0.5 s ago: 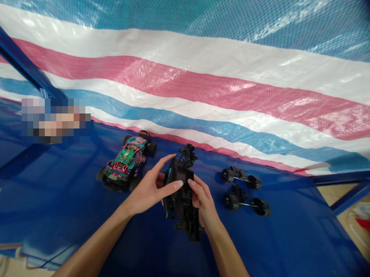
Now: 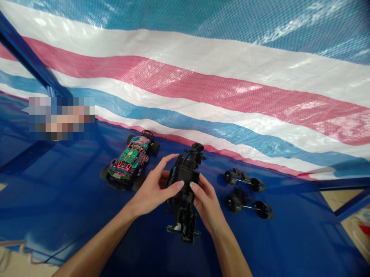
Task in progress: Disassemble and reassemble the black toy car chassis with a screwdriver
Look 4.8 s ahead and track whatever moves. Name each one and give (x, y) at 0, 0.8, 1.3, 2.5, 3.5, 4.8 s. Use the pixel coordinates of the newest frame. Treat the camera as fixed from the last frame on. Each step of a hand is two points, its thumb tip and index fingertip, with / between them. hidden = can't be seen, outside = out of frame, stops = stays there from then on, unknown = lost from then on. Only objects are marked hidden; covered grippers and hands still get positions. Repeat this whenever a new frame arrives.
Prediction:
black toy car chassis: (185, 194) (188, 192) (166, 168) (193, 193) (189, 191) (189, 190)
small screwdriver with purple and red handle: hidden hidden (178, 186) (220, 169) (208, 152) (186, 165)
left hand: (186, 183)/(180, 157) (190, 192)/(186, 170) (170, 162)/(164, 154) (189, 185)/(192, 171) (183, 182)/(184, 168) (168, 173)/(176, 173)
right hand: (190, 180)/(184, 173) (191, 188)/(194, 175) (187, 184)/(183, 179) (213, 173)/(221, 169) (212, 148)/(212, 148) (180, 164)/(181, 167)

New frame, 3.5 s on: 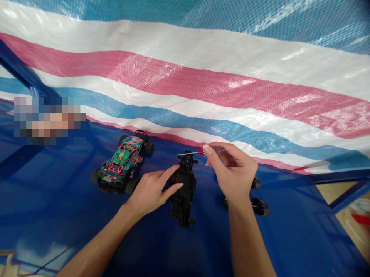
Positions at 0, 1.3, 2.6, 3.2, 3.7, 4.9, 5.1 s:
small screwdriver with purple and red handle: (201, 152) (179, 165) (184, 165) (189, 161) (193, 158) stops
left hand: (178, 182)/(178, 168) (162, 173)/(170, 174) (170, 172)/(176, 170) (170, 170)/(172, 170) (173, 173)/(175, 171) (182, 185)/(180, 167) (182, 188)/(181, 167)
right hand: (204, 146)/(205, 146) (173, 164)/(174, 167) (185, 159)/(185, 162) (189, 158)/(191, 157) (192, 155)/(202, 143) (191, 157)/(192, 145) (192, 157)/(194, 146)

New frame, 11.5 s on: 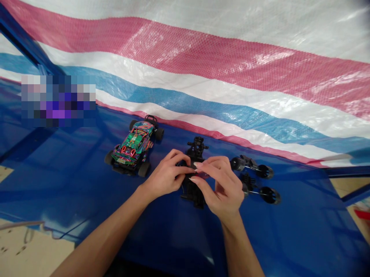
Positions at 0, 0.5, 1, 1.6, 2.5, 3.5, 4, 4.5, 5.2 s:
small screwdriver with purple and red handle: (198, 175) (197, 174) (197, 172) (196, 175) (197, 172) (185, 149) (180, 147) (190, 143) (196, 141)
left hand: (184, 169)/(196, 173) (184, 169)/(196, 173) (184, 169)/(196, 173) (184, 170)/(195, 175) (184, 169)/(196, 174) (167, 160)/(175, 145) (169, 160)/(177, 145) (178, 159)/(185, 149) (178, 159)/(185, 151)
right hand: (195, 175)/(195, 164) (197, 174)/(195, 160) (198, 173)/(197, 160) (193, 175)/(193, 163) (198, 176)/(194, 162) (187, 150)/(186, 140) (182, 149)/(179, 141) (191, 144)/(190, 133) (195, 141)/(197, 130)

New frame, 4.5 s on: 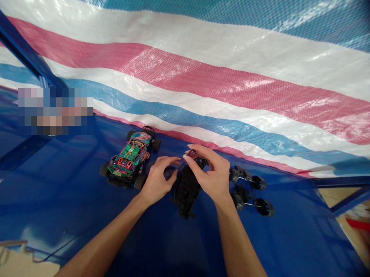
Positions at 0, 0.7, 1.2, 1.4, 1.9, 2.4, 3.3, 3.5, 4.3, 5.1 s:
black toy car chassis: (188, 188) (188, 188) (188, 188) (188, 188) (188, 188) (189, 188) (191, 196) (191, 196) (191, 191) (191, 190)
small screwdriver with purple and red handle: (186, 156) (192, 155) (194, 155) (196, 155) (202, 156) (227, 160) (230, 167) (222, 168) (212, 160) (212, 165)
left hand: (174, 171)/(181, 160) (175, 170)/(181, 162) (180, 170)/(183, 169) (180, 169)/(182, 169) (183, 171)/(185, 167) (188, 184)/(189, 181) (191, 193)/(187, 192) (191, 192)/(186, 192) (190, 185)/(191, 179) (191, 187)/(188, 181)
right hand: (187, 157)/(187, 147) (191, 154)/(193, 144) (192, 155)/(195, 143) (193, 155)/(197, 144) (198, 154)/(211, 143) (224, 158)/(238, 147) (219, 167)/(233, 155) (213, 168)/(224, 158) (210, 161)/(211, 151) (210, 163)/(211, 154)

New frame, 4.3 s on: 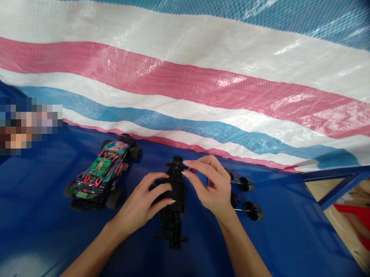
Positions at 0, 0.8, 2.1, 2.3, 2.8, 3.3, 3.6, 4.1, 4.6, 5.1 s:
right hand: (187, 170)/(184, 161) (188, 172)/(185, 165) (189, 171)/(186, 162) (188, 173)/(185, 162) (185, 172)/(184, 164) (186, 172)/(182, 158) (187, 171)/(184, 158) (188, 170)/(185, 154) (188, 171)/(182, 160) (195, 169)/(195, 161)

